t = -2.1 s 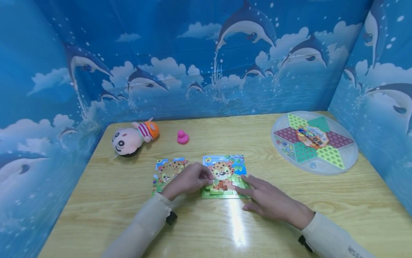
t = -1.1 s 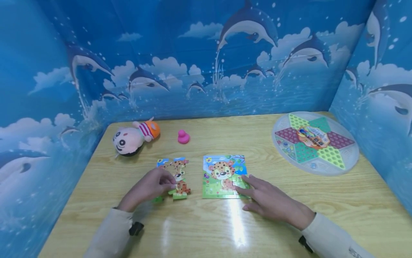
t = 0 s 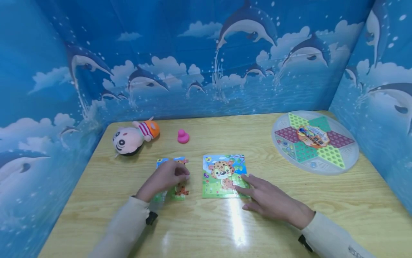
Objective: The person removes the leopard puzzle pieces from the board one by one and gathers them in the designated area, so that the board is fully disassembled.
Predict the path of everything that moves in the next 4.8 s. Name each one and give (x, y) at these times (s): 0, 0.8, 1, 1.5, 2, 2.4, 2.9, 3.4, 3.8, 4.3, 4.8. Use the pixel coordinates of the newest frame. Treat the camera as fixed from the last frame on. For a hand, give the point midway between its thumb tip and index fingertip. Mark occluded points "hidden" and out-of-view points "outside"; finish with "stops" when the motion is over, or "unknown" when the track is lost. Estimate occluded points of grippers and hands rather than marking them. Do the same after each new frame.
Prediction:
blue sky corner puzzle piece: (238, 161) (238, 161) (238, 161) (238, 161) (238, 160) (237, 160) (223, 157) (199, 158) (193, 160) stops
left hand: (189, 177) (225, 168) (230, 169) (233, 168) (233, 166) (232, 164) (217, 160) (194, 159) (188, 162) (190, 160) (200, 162)

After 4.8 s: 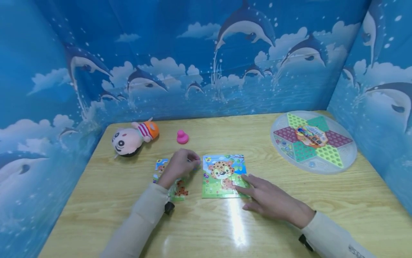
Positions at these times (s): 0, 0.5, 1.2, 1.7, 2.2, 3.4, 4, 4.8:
blue and green edge puzzle piece: (239, 173) (239, 173) (239, 173) (238, 173) (227, 173) (193, 175) stops
left hand: (200, 162) (224, 174) (230, 177) (229, 175) (218, 174) (184, 176) (197, 173) (234, 185)

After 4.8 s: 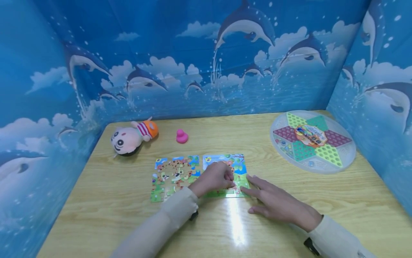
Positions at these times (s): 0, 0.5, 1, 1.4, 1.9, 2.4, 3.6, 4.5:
green corner puzzle piece with leopard tail: (239, 188) (239, 188) (239, 189) (239, 188) (235, 186) (231, 184) (233, 184) hidden
left hand: (234, 185) (234, 185) (234, 185) (234, 184) (229, 182) (227, 178) (229, 178) unknown

